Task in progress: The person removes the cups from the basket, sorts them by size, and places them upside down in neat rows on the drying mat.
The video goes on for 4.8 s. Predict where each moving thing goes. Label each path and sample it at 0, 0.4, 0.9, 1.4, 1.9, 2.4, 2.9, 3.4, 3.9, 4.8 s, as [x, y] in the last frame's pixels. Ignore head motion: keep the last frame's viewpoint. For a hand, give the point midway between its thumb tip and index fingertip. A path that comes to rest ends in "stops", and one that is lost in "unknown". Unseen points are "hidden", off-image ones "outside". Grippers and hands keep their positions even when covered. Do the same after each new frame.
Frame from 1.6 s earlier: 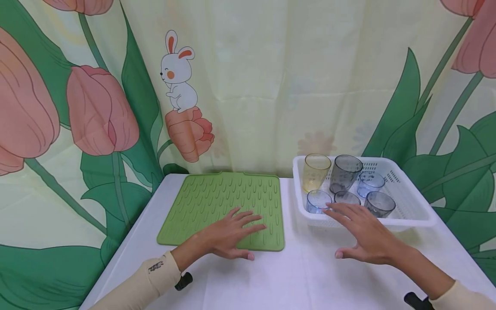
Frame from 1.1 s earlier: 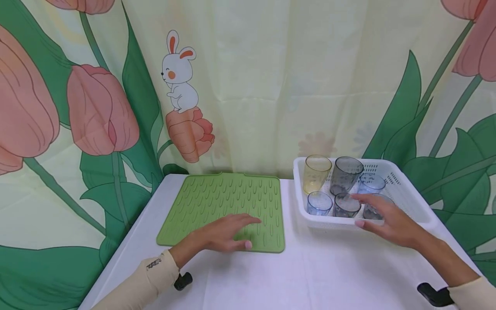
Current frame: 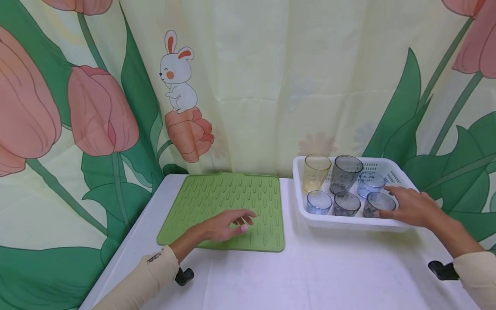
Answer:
small gray translucent cup: [378, 206] [378, 206] [376, 205] [374, 205] [377, 197] [360, 190] [321, 211] [302, 222] [297, 225] [292, 219]
left hand: [256, 224] [258, 224] [257, 223] [259, 220] [265, 216] [275, 207] [292, 210] [299, 221] [297, 226] [290, 217]
right hand: [384, 203] [385, 204] [383, 209] [380, 207] [382, 197] [366, 191] [324, 210] [304, 223] [300, 226] [296, 233]

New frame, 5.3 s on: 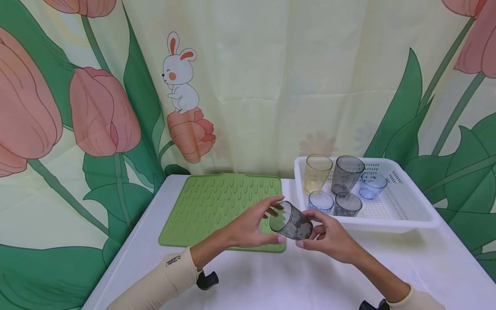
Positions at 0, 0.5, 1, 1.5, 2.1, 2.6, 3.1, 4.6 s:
small gray translucent cup: [291, 221] [290, 225] [287, 225] [282, 224] [275, 215] [271, 203] [262, 191] [218, 175]
left hand: [288, 218] [288, 222] [284, 223] [278, 227] [255, 225] [221, 225] [192, 230] [174, 234]
right hand: [301, 231] [300, 231] [300, 230] [296, 225] [285, 213] [279, 199] [268, 186] [220, 169]

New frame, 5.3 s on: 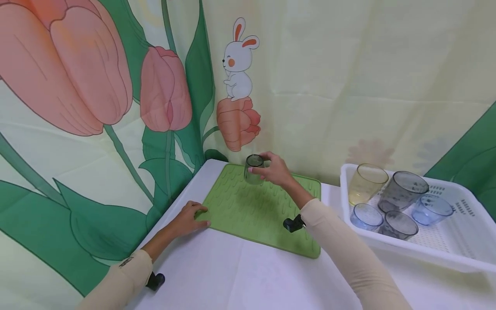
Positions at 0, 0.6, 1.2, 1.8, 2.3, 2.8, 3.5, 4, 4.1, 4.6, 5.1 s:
small gray translucent cup: [254, 170] [247, 168] [240, 167] stops
right hand: [255, 163] [248, 163] [243, 163] [241, 163] [241, 163] [246, 162] [259, 160] [268, 167] [271, 171] [295, 188] [315, 211]

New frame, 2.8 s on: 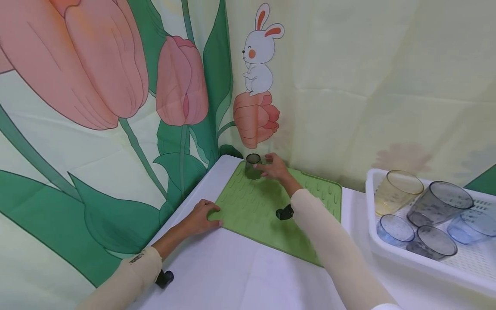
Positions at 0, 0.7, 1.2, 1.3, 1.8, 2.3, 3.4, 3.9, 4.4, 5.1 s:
left hand: [222, 217] [223, 218] [224, 219] [224, 219] [223, 219] [230, 214] [314, 221] [338, 225] [356, 222] [385, 218]
right hand: [262, 161] [277, 160] [287, 169] [291, 173] [317, 194] [340, 221] [379, 249] [410, 246] [443, 230] [439, 237]

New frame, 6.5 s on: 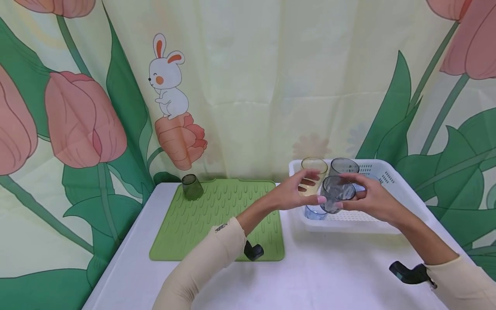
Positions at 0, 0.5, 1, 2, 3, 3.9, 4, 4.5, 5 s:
small gray translucent cup: [336, 194] [326, 196] [322, 201] [313, 206] [305, 212] [291, 213] [289, 213] [276, 212] [256, 200]
left hand: [326, 186] [327, 192] [323, 196] [309, 198] [296, 208] [283, 218] [282, 219] [271, 221] [245, 234]
right hand: [343, 190] [332, 194] [329, 200] [315, 216] [314, 215] [300, 210] [299, 210] [288, 208] [266, 194]

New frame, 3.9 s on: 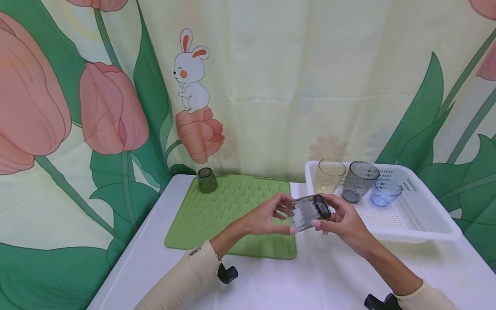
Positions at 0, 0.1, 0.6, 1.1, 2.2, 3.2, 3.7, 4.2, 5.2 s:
small gray translucent cup: [309, 212] [308, 212] [295, 210] [275, 197] [248, 177] [236, 176] [232, 176] [228, 179] [227, 179]
left hand: [299, 217] [297, 218] [286, 219] [259, 230] [202, 235] [183, 238] stops
right hand: [317, 210] [315, 210] [304, 208] [283, 192] [251, 172] [238, 171] [234, 171] [231, 175] [231, 174]

